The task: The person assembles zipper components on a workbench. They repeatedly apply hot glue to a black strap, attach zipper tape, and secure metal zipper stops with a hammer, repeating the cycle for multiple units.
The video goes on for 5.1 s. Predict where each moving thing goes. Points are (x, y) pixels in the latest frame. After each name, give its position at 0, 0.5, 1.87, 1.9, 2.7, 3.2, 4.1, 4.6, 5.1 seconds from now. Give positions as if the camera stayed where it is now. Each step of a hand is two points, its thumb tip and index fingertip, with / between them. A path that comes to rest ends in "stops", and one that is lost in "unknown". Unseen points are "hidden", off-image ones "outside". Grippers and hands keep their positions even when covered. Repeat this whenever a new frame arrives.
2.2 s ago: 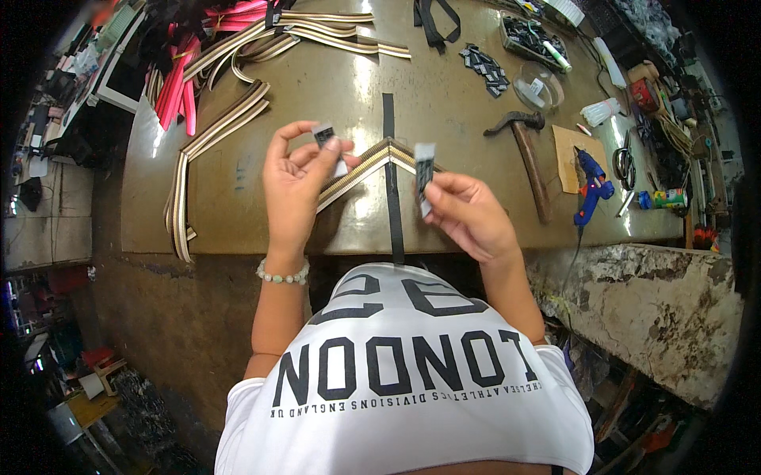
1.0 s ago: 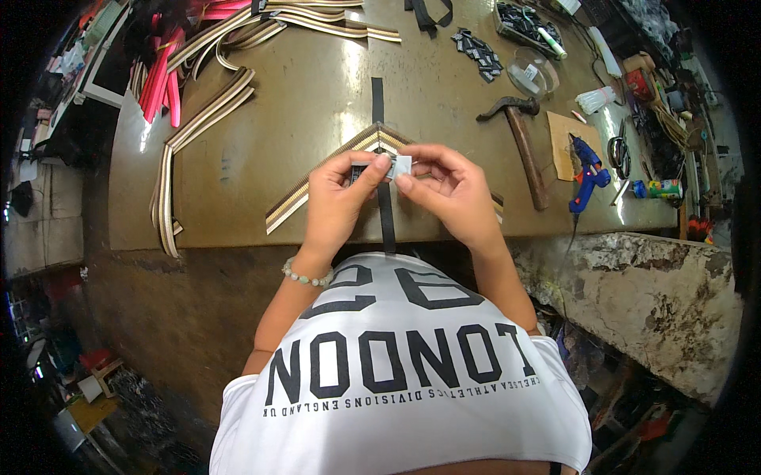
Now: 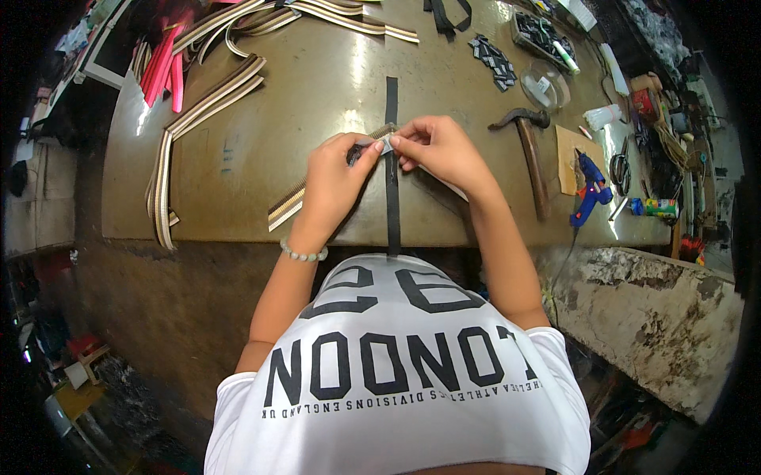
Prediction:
claw hammer with wooden handle: (530, 154) (530, 154) (530, 154) (530, 154) (436, 170) (474, 162) (552, 161) (521, 156) (517, 157)
striped V-shaped tape: (390, 135) (391, 136) (405, 153) (405, 153) outside stops
black strap: (391, 178) (391, 178) (410, 153) (410, 153) outside stops
black strap: hidden hidden hidden hidden hidden hidden outside (426, 51) (415, 122)
small black and white label: (385, 144) (390, 143) (389, 156) (389, 156) outside stops
left hand: (378, 149)/(368, 147) (379, 144)/(369, 137) (390, 162)/(382, 147) (391, 162)/(384, 146) (352, 150)/(359, 127) (374, 163)/(365, 145) (454, 34)/(434, 25) (397, 82)/(397, 89) (375, 216)/(367, 213)
right hand: (390, 143)/(394, 146) (393, 136)/(402, 141) (403, 139)/(402, 131) (403, 139)/(402, 131) (444, 184)/(453, 188) (479, 179)/(482, 188) (549, 166)/(544, 178) (519, 163)/(533, 157) (437, 47)/(438, 54)

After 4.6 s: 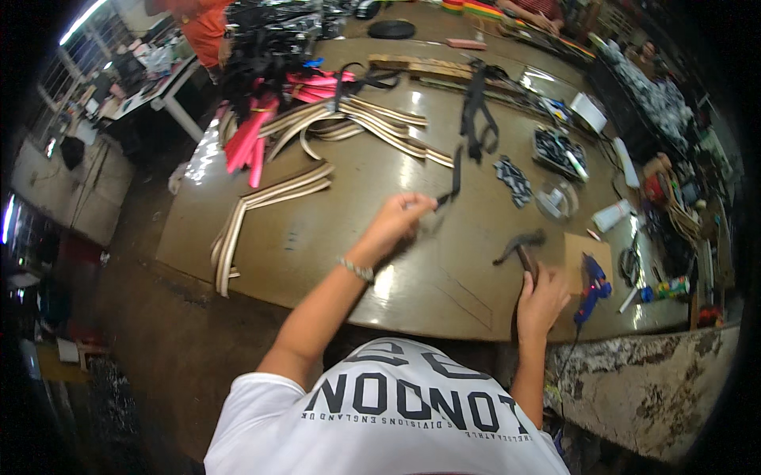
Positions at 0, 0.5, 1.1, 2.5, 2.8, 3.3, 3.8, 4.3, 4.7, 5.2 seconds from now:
claw hammer with wooden handle: (527, 264) (520, 265) (507, 268) stops
blue hot glue gun: (593, 283) (593, 283) (593, 283) (459, 244) (456, 226) (602, 269) (585, 279) stops
striped V-shaped tape: (244, 202) (244, 202) (244, 202) (244, 202) (244, 202) (240, 203) (248, 180) (415, 230) (416, 244) (413, 247)
black strap: (457, 176) (440, 238) (413, 241) stops
small black and white label: hidden (386, 307) (375, 314) hidden hidden hidden hidden (360, 220) (385, 239) (387, 240)
left hand: (433, 201)/(433, 207) (404, 308)/(398, 305) (400, 330)/(403, 313) (400, 334)/(397, 322) (400, 335)/(397, 320) (253, 209)/(241, 209) (251, 187)/(239, 185) (398, 233)/(389, 226) (406, 245)/(392, 246) (403, 247)/(388, 242)
right hand: (529, 270)/(542, 263) (466, 173)/(467, 178) (422, 175)/(433, 168) (456, 254)/(474, 230) (455, 242)/(468, 216) (595, 276)/(616, 275) (548, 266)/(556, 245) (431, 244)/(436, 225) (422, 252)/(429, 237) (419, 251)/(422, 240)

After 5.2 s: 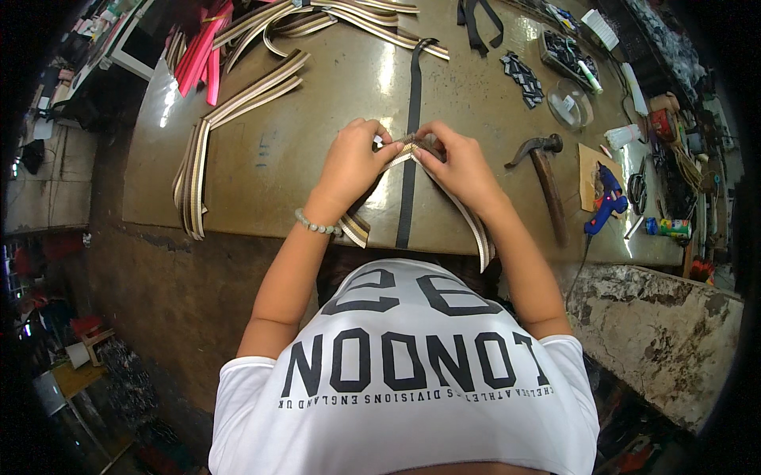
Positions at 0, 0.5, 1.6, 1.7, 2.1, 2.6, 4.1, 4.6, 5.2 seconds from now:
blue hot glue gun: (610, 196) (610, 196) (468, 128) (465, 128) (462, 169) (615, 209) stops
black strap: (414, 122) (414, 122) (414, 122) (414, 122) (414, 122) (414, 122) (414, 122) (414, 122) (417, 139)
small black and white label: (378, 140) hidden (382, 156) (383, 157) (382, 156) (390, 167) (369, 153) (384, 159) (390, 165)
left hand: (398, 148)/(380, 143) (393, 160)/(405, 140) (400, 152)/(397, 142) (401, 152)/(399, 142) (400, 152)/(398, 141) (406, 161)/(404, 152) (395, 151)/(385, 153) (401, 160)/(393, 154) (407, 163)/(403, 157)
right hand: (418, 152)/(421, 138) (417, 152)/(416, 144) (455, 138)/(478, 121) (454, 138)/(476, 121) (451, 188)/(470, 163) (612, 211)/(618, 227) (439, 185)/(443, 173) (436, 211)/(439, 199) (421, 182)/(418, 166)

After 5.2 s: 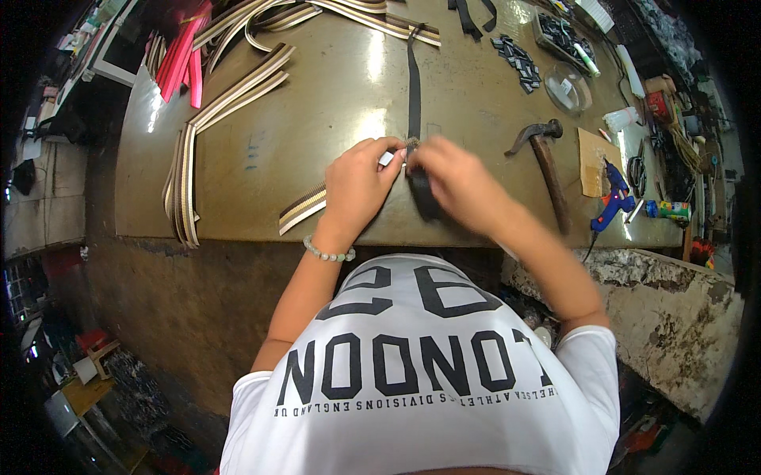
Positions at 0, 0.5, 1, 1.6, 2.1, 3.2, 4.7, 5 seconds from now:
claw hammer with wooden handle: (546, 166) (546, 166) (546, 166) (452, 161) (533, 155) (562, 157) stops
striped V-shaped tape: (411, 152) (411, 152) (411, 152) (411, 152) (411, 152) (421, 147) (425, 153) (442, 150)
black strap: (414, 131) (415, 115) (414, 106) (414, 106) (414, 106) (420, 115) (428, 180) (444, 188)
small black and white label: (385, 158) (390, 160) (379, 163) (366, 168) (381, 173) hidden hidden (397, 155)
left hand: (403, 155)/(398, 149) (409, 157)/(400, 148) (414, 160)/(411, 139) (376, 161)/(374, 150) (392, 173)/(378, 160) (405, 138)/(391, 128) (386, 163)/(406, 137) (395, 155)/(404, 131)
right hand: (419, 174)/(415, 158) (414, 136)/(417, 133) (494, 124)/(511, 115) (451, 185)/(467, 184) (533, 169)/(541, 165) (424, 141)/(421, 142) (421, 218)/(402, 201) (528, 221)/(527, 214)

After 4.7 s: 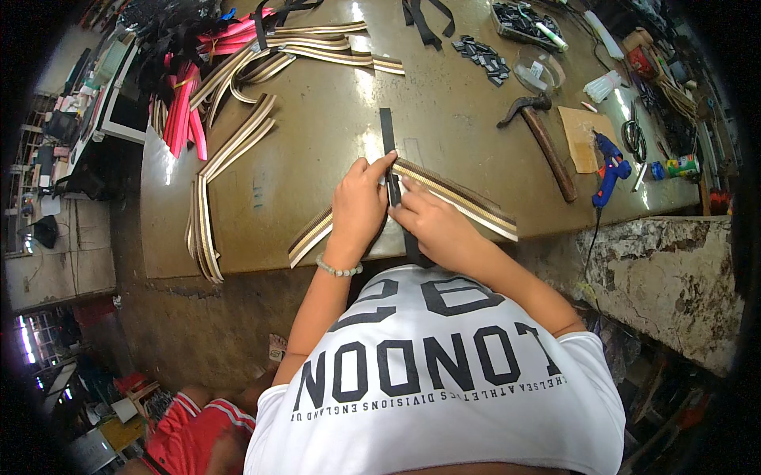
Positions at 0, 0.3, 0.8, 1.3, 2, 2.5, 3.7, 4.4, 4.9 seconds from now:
blue hot glue gun: (611, 163) (611, 163) (559, 113) (454, 125) (595, 130) (604, 157) stops
small black and white label: hidden (383, 174) (384, 189) (391, 185) (382, 185) hidden (435, 177) (432, 180) (445, 192)
left hand: (377, 184)/(390, 155) (382, 174)/(386, 151) (390, 179)/(390, 169) (395, 176)/(396, 164) (390, 176)/(382, 145) (442, 203)/(446, 147) (423, 182)/(429, 174) (415, 178)/(429, 183) (432, 190)/(433, 189)
right hand: (416, 229)/(396, 215) (519, 211)/(518, 205) (561, 134)/(576, 123) (452, 140)/(466, 114) (581, 140)/(592, 137) (447, 204)/(448, 177) (451, 172)/(442, 159) (450, 191)/(444, 176) (453, 190)/(448, 168)

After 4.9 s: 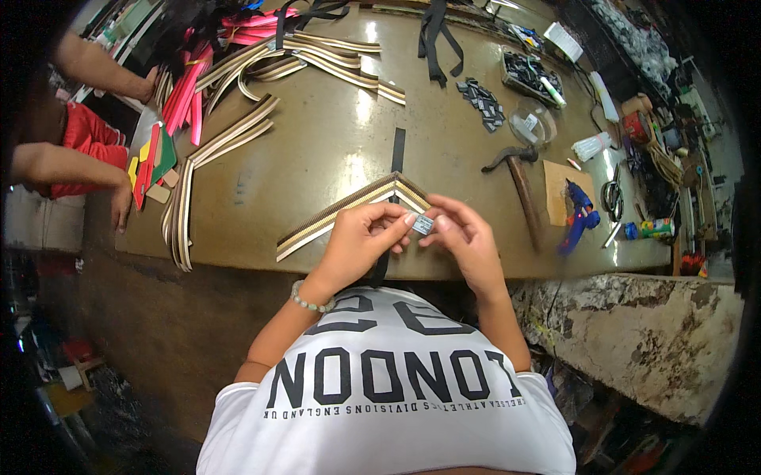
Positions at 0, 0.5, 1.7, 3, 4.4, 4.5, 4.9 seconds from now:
claw hammer with wooden handle: (521, 189) (521, 189) (521, 189) (519, 185) (539, 223) (536, 220) (533, 236)
striped V-shaped tape: (396, 183) (396, 183) (396, 183) (396, 183) (386, 199) stops
black strap: (394, 202) (394, 202) (394, 202) (394, 202) (384, 166) (387, 167) (382, 173)
small black and white label: (422, 224) (402, 188) (397, 187) (404, 200) (390, 197) (388, 198) (401, 205)
left hand: (410, 221)/(411, 219) (399, 187)/(386, 189) (387, 207)/(384, 195) (392, 199)/(397, 180) (383, 195)/(373, 189) (379, 196)/(373, 190) (372, 212)/(364, 194)
right hand: (430, 224)/(428, 202) (407, 192)/(415, 198) (402, 188)/(416, 195) (509, 168)/(522, 155) (542, 233)/(550, 237) (536, 236)/(548, 238) (594, 461)/(567, 471)

